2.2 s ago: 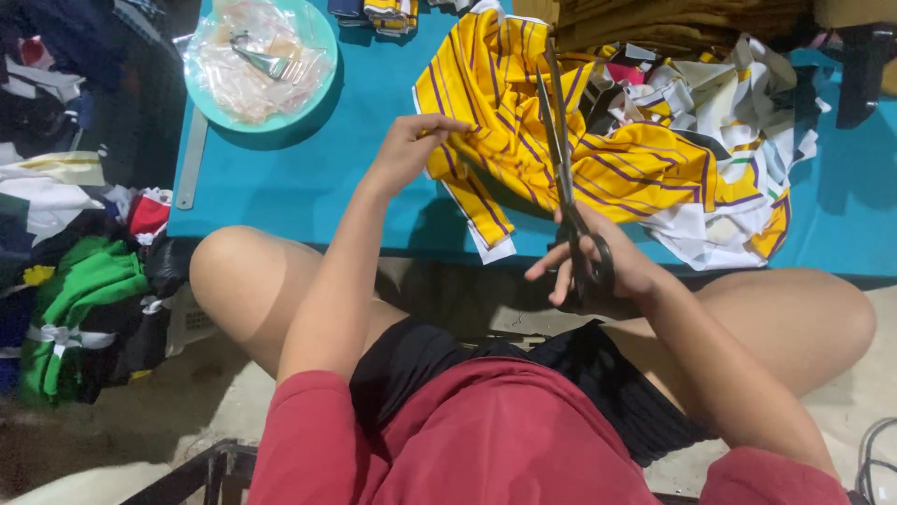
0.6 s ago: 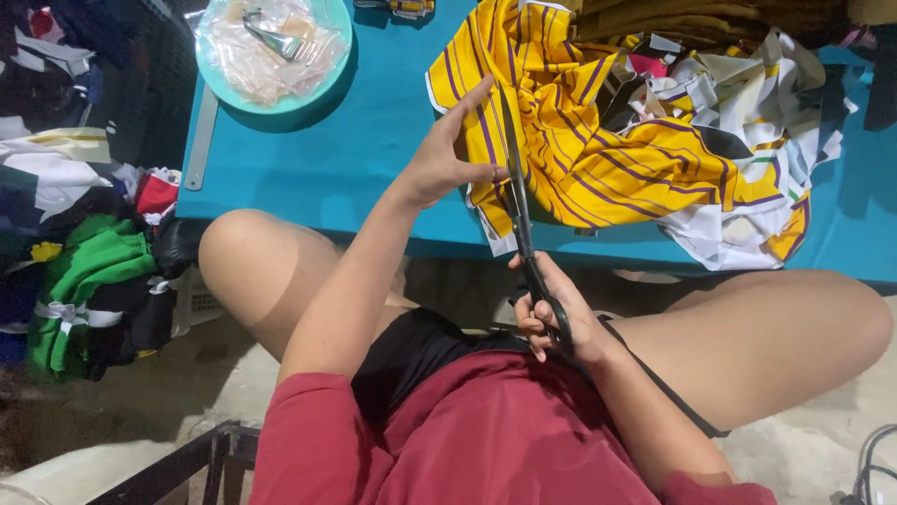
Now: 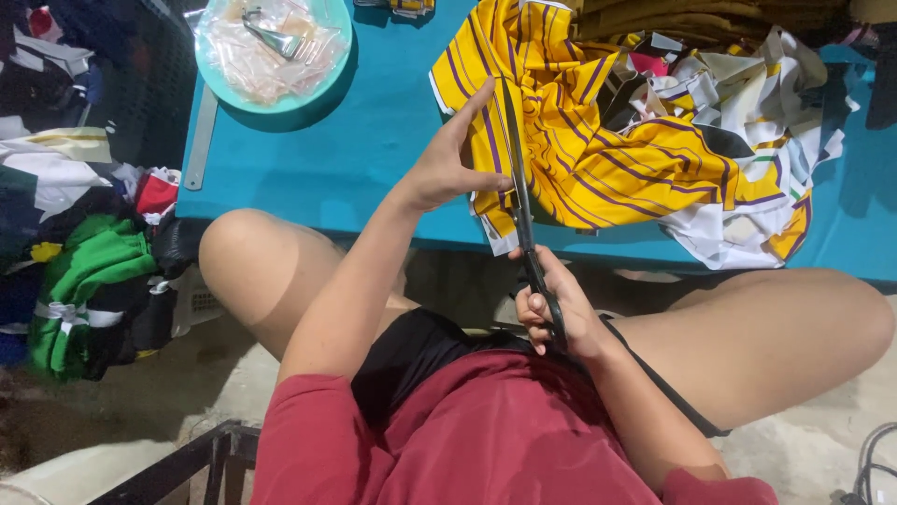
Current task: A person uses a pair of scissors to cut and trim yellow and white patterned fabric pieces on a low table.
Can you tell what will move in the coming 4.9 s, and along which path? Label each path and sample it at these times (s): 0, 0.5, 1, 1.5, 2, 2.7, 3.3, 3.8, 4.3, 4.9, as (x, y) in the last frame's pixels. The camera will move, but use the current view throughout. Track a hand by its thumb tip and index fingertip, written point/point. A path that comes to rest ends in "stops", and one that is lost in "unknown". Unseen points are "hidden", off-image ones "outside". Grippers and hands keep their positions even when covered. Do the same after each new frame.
left hand: (509, 180)/(503, 91) (506, 183)/(503, 91) (506, 183)/(502, 92) (493, 154)/(500, 92) (513, 171)/(505, 83) (516, 181)/(505, 81) (516, 183)/(506, 80) (507, 157)/(502, 82) (504, 162)/(494, 77) (518, 171)/(499, 76)
right hand: (529, 295)/(511, 254) (522, 298)/(512, 253) (520, 302)/(510, 250) (523, 306)/(510, 251) (527, 298)/(513, 246) (528, 296)/(515, 243) (519, 287)/(513, 241) (519, 291)/(514, 242) (525, 293)/(514, 245) (529, 291)/(514, 232)

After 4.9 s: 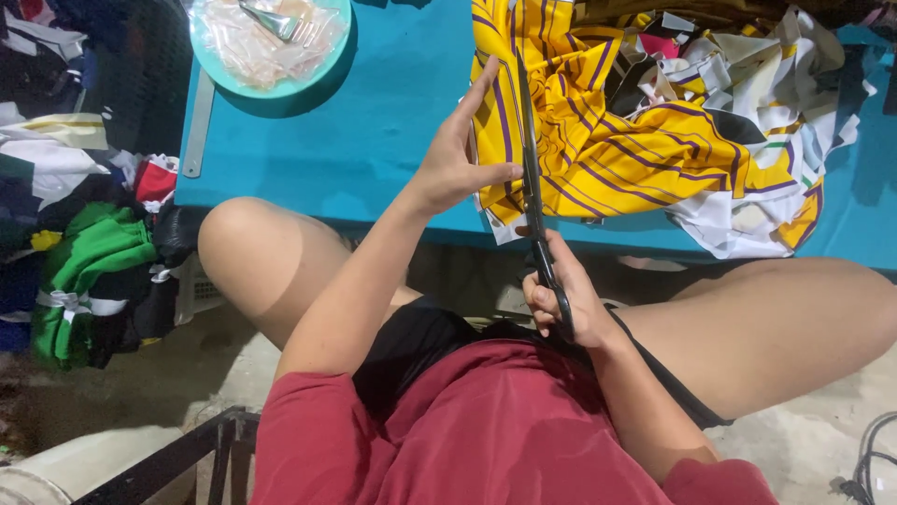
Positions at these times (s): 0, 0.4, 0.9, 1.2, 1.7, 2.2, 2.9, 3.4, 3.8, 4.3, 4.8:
large black scissors: (534, 206) (533, 204) (534, 204) (533, 204) (535, 205) (529, 206) (533, 208) (545, 247) (654, 230) (635, 98) (640, 82)
left hand: (523, 168)/(504, 72) (526, 173)/(506, 74) (525, 174)/(502, 72) (525, 173)/(504, 72) (525, 176)/(505, 72) (507, 131)/(498, 76) (517, 160)/(498, 73) (446, 106)/(442, 74) (467, 156)/(472, 135) (439, 142)/(447, 124) (477, 105)/(504, 96)
right hand: (534, 289)/(519, 229) (531, 283)/(516, 230) (529, 276)/(516, 230) (528, 276)/(518, 229) (527, 277)/(519, 229) (522, 282)/(518, 231) (530, 285)/(518, 231) (551, 319)/(553, 258) (603, 288)/(656, 241) (629, 175)/(653, 111) (638, 150)/(667, 97)

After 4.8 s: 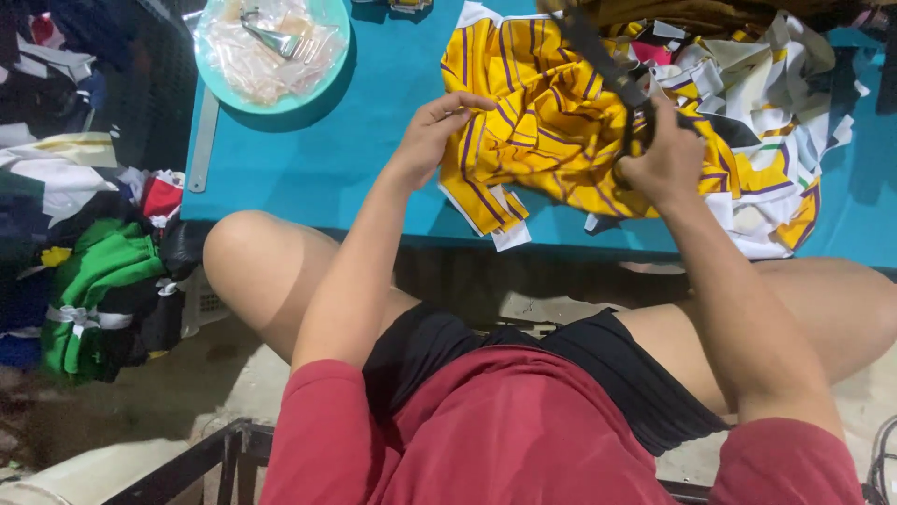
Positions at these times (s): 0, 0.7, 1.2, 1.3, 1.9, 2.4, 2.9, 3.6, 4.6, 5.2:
large black scissors: (625, 90) (690, 75) (610, 110) (610, 108) (646, 104) (638, 109) (617, 136) (526, 231) (518, 210) (519, 210)
left hand: (465, 116)/(492, 107) (487, 134)/(505, 119) (485, 156)/(516, 154) (483, 161)/(509, 162) (460, 166)/(498, 162) (480, 140)/(502, 126) (476, 135)/(487, 96) (481, 135)/(480, 81) (500, 167)/(487, 81) (498, 169)/(487, 79)
right hand: (626, 155)/(652, 104) (649, 131)/(690, 87) (598, 167)/(627, 125) (600, 167)/(627, 127) (612, 158)/(641, 122) (611, 165)/(638, 126) (624, 187)/(602, 168) (560, 298)/(529, 257) (535, 283)/(512, 235) (525, 285)/(518, 234)

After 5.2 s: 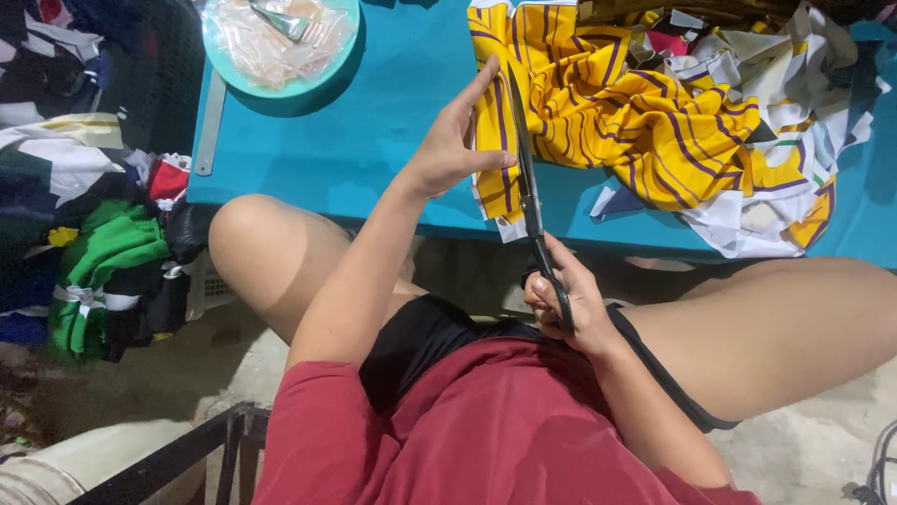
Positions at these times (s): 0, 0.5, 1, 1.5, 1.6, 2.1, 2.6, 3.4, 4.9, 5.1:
large black scissors: (533, 203) (533, 217) (655, 122) (640, 89) (652, 93) (813, 79) (782, 113) (633, 118) (610, 110) (612, 111)
left hand: (512, 161)/(505, 68) (479, 96)/(484, 65) (473, 150)/(498, 146) (487, 147)/(517, 137) (481, 142)/(513, 135) (501, 144)/(516, 147) (497, 141)/(511, 145) (488, 145)/(514, 141) (529, 152)/(546, 135) (493, 130)/(510, 84)
right hand: (537, 279)/(530, 228) (541, 293)/(542, 237) (615, 203)/(659, 147) (620, 153)/(653, 113) (637, 157)/(662, 115) (739, 130)/(810, 96) (715, 134)/(771, 108) (602, 175)/(644, 143) (591, 173)/(619, 128) (590, 170)/(619, 126)

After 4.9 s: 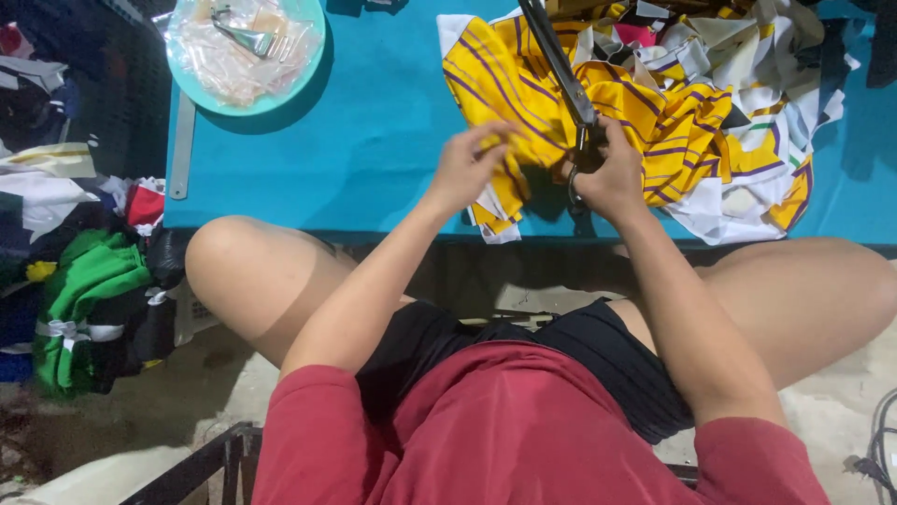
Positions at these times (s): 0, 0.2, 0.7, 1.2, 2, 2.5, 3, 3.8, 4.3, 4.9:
large black scissors: (579, 104) (581, 104) (582, 101) (590, 98) (598, 84) (597, 85) (590, 100) (602, 124) (577, 162) (534, 194)
left hand: (503, 151)/(518, 133) (467, 130)/(480, 84) (482, 149)/(484, 115) (477, 132)/(446, 107) (460, 123)/(452, 120) (455, 139)/(464, 125) (426, 132)/(452, 104) (438, 122)/(452, 114) (449, 113)/(456, 104) (440, 95)/(447, 80)
right hand: (566, 167)/(589, 121) (565, 164)/(589, 119) (561, 162)/(588, 119) (563, 160)/(592, 117) (582, 163)/(606, 110) (576, 155)/(613, 107) (574, 164)/(604, 115) (601, 179)/(588, 146) (599, 236)/(578, 187) (556, 255)/(536, 213)

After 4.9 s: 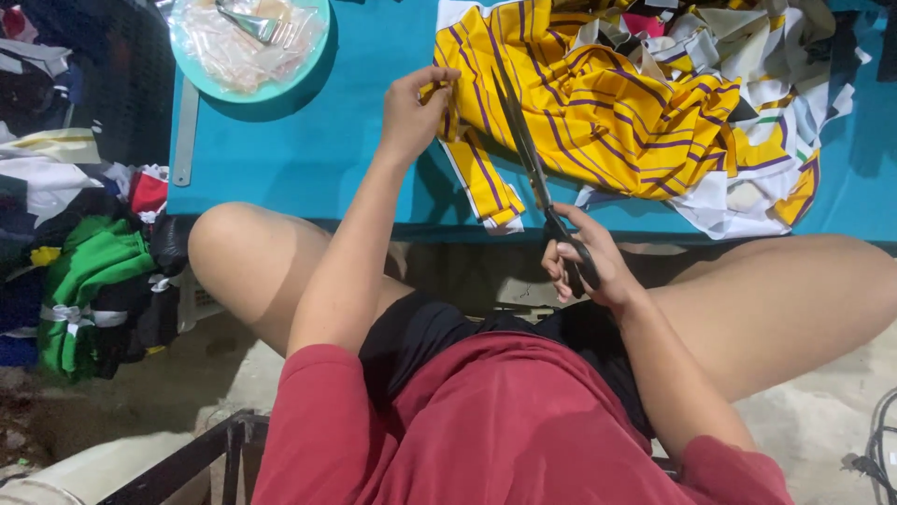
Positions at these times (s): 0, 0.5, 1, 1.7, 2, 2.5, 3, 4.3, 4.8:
large black scissors: (540, 189) (524, 212) (531, 221) (547, 218) (547, 218) (554, 216) (534, 218) (521, 215) (515, 200)
left hand: (448, 87)/(455, 72) (463, 96)/(458, 52) (452, 114)/(461, 102) (448, 96)/(460, 93) (462, 139)/(470, 133) (466, 126)/(480, 123) (459, 88)/(455, 66) (479, 104)/(476, 63) (491, 124)/(481, 60)
right hand: (561, 250)/(541, 208) (561, 276)/(529, 241) (568, 277)/(535, 244) (579, 271)/(546, 235) (580, 271)/(549, 236) (584, 270)/(553, 235) (578, 277)/(542, 244) (565, 274)/(523, 233) (547, 260)/(511, 220)

